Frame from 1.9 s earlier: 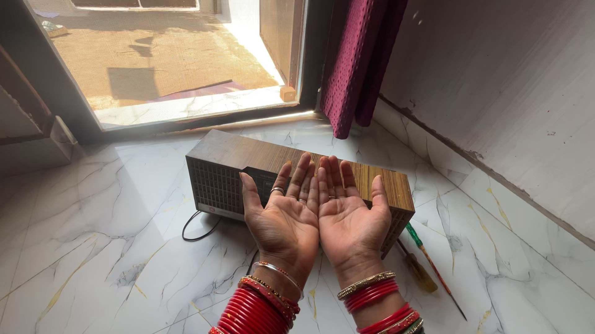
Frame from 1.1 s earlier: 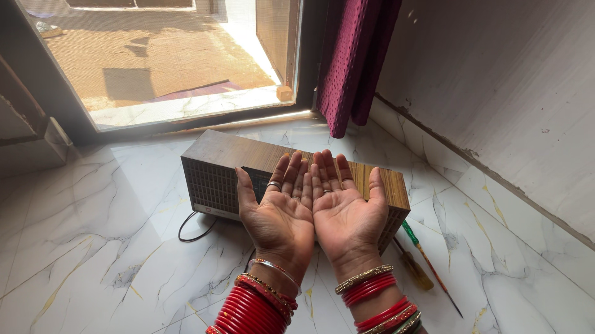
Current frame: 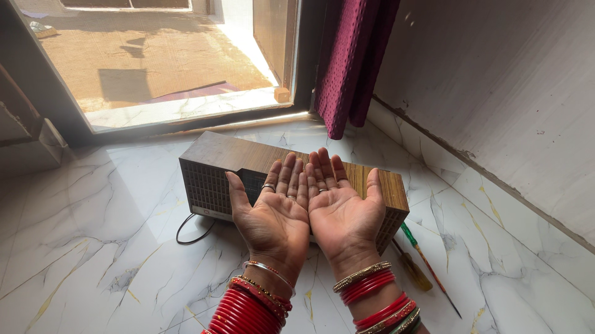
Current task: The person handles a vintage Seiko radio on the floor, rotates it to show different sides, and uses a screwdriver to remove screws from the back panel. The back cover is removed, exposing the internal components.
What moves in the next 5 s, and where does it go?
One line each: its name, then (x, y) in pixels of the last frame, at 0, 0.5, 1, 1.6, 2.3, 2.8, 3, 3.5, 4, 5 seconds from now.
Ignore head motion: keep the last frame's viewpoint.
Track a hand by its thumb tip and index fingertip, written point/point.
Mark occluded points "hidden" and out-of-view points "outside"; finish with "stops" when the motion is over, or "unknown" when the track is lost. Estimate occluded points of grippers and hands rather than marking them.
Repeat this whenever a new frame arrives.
vintage wooden radio: (293, 195) (293, 195) (293, 195) (293, 195) (293, 195) (297, 191) (300, 191) (307, 207) (311, 207) (311, 216)
left hand: (226, 176)/(280, 162) (226, 175)/(280, 161) (232, 170)/(280, 159) (259, 160)/(277, 158) (267, 191)/(255, 161) (267, 200)/(252, 166) (268, 204)/(252, 170) (284, 225)/(265, 195) (277, 221)/(249, 170) (272, 250)/(244, 190)
right hand: (376, 167)/(333, 156) (376, 170)/(333, 158) (373, 165)/(331, 155) (314, 169)/(305, 164) (312, 184)/(329, 156) (312, 200)/(322, 162) (318, 201)/(322, 162) (346, 183)/(351, 158) (340, 198)/(349, 168) (347, 199)/(349, 176)

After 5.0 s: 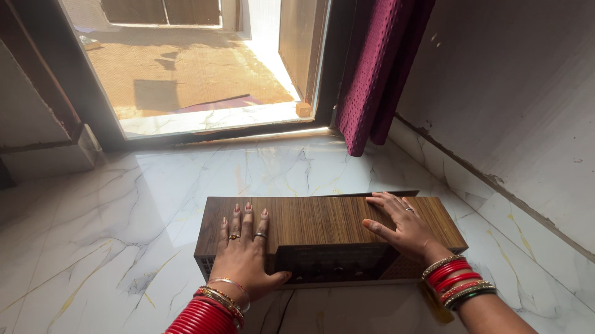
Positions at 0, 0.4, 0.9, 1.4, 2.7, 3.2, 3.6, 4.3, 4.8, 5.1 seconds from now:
vintage wooden radio: (330, 242) (333, 249) (333, 251) (333, 248) (319, 211) (320, 206) stops
left hand: (289, 275)/(263, 211) (292, 289)/(263, 224) (294, 286)/(270, 216) (294, 278)/(271, 207) (282, 198)/(255, 183) (262, 238)/(261, 170) (258, 222)/(199, 208) (254, 226)/(218, 220) (254, 222)/(220, 215) (252, 221)/(222, 216)
right hand: (367, 225)/(369, 200) (371, 223)/(371, 199) (371, 237)/(372, 200) (373, 234)/(376, 200) (321, 266)/(307, 216) (325, 250)/(306, 218) (325, 247)/(308, 216) (330, 243)/(306, 213) (326, 248)/(305, 212) (331, 245)/(306, 213)

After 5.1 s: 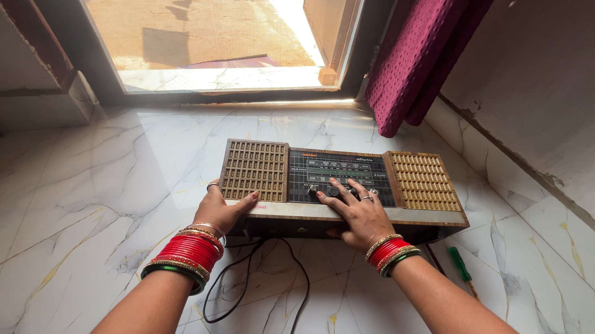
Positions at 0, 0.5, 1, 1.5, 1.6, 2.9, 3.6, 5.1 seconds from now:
vintage wooden radio: (340, 190) (338, 193) (338, 198) (341, 205) stops
black power cord with plug: (249, 272) (249, 272) (249, 272) (249, 287) (247, 286) (245, 240) (265, 224) (240, 257)
left hand: (256, 197)/(224, 186) (255, 195)/(225, 186) (251, 244)/(212, 222) (217, 294)/(214, 260) (209, 294)/(202, 282) (202, 184)/(196, 187) (225, 188)/(234, 211) (268, 187)/(263, 217)
right hand: (344, 233)/(319, 195) (329, 235)/(316, 191) (332, 232)/(333, 176) (291, 291)/(283, 258) (296, 291)/(289, 259) (258, 217)/(238, 206) (325, 146)/(333, 124) (257, 222)/(265, 195)

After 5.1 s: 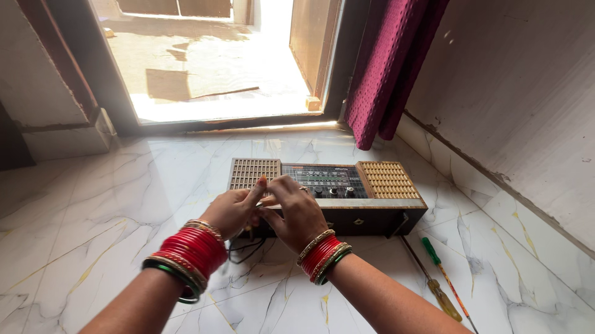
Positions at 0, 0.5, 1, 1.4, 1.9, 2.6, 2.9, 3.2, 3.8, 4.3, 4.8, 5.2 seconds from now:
vintage wooden radio: (325, 197) (325, 195) (324, 192) (324, 193) (327, 198) (328, 194) (325, 195) (326, 193) (327, 199) (322, 202) (322, 211) (325, 236)
black power cord with plug: (246, 243) (216, 238) (224, 241) (242, 257) (238, 270) (248, 279) (248, 278) (237, 276) (188, 230) (203, 190) (159, 224) (159, 224)
left hand: (266, 186)/(263, 213) (179, 182)/(178, 196) (195, 196)/(202, 201) (220, 205)/(220, 220) (220, 227)/(221, 234) (240, 257)/(231, 255) (238, 256)/(231, 256) (234, 252)/(227, 254) (179, 198)/(185, 199) (157, 145)/(170, 158) (193, 183)/(175, 196) (253, 200)/(228, 189)
right hand: (259, 211)/(264, 190) (297, 219)/(301, 189) (292, 220)/(287, 188) (322, 223)/(319, 181) (326, 226)/(320, 187) (291, 227)/(290, 194) (291, 218)/(267, 191) (288, 224)/(265, 192) (302, 234)/(273, 203) (289, 237)/(262, 209) (278, 244)/(254, 210) (266, 268)/(250, 231)

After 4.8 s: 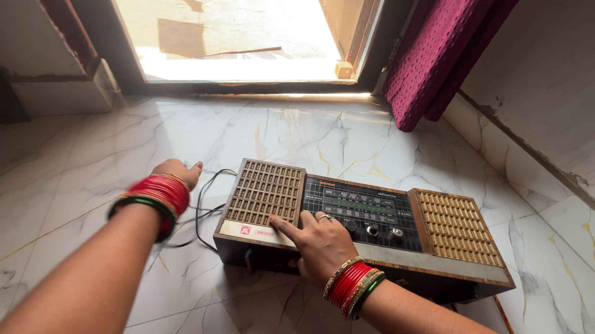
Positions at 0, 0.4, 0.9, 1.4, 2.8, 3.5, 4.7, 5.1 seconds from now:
vintage wooden radio: (359, 230) (358, 258) (344, 264) (348, 262) (340, 264) (345, 267) (344, 268) (340, 268)
left hand: (201, 165)/(180, 177) (269, 195)/(241, 177) (277, 237)/(261, 207) (286, 248)/(267, 203) (272, 277)/(252, 232) (321, 274)/(300, 230) (318, 277)/(300, 231) (317, 276)/(299, 231)
right hand: (297, 258)/(271, 216) (281, 292)/(264, 243) (321, 250)/(323, 240) (352, 243)/(363, 217) (357, 266)/(361, 239) (335, 274)/(344, 259) (329, 274)/(350, 262) (338, 282)/(353, 260)

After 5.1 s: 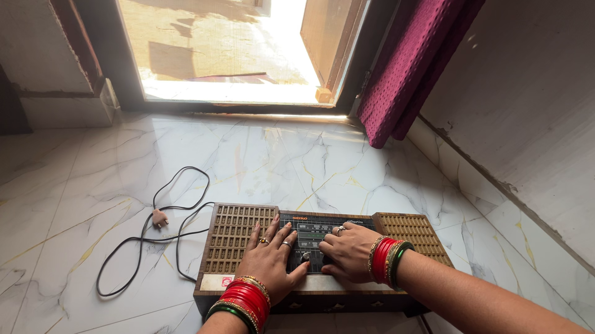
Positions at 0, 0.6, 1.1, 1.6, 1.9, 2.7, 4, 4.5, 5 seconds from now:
left hand: (308, 265)/(291, 232) (309, 266)/(292, 232) (307, 266)/(291, 231) (309, 266)/(293, 231) (309, 266)/(293, 231) (309, 268)/(294, 234) (289, 258)/(286, 230) stops
right hand: (324, 271)/(335, 253) (316, 258)/(346, 266) (315, 271)/(331, 254) (323, 268)/(334, 260) (330, 271)/(330, 261) (330, 275)/(332, 262) (309, 261)/(311, 252) (310, 263)/(309, 253) (298, 261)/(318, 262)

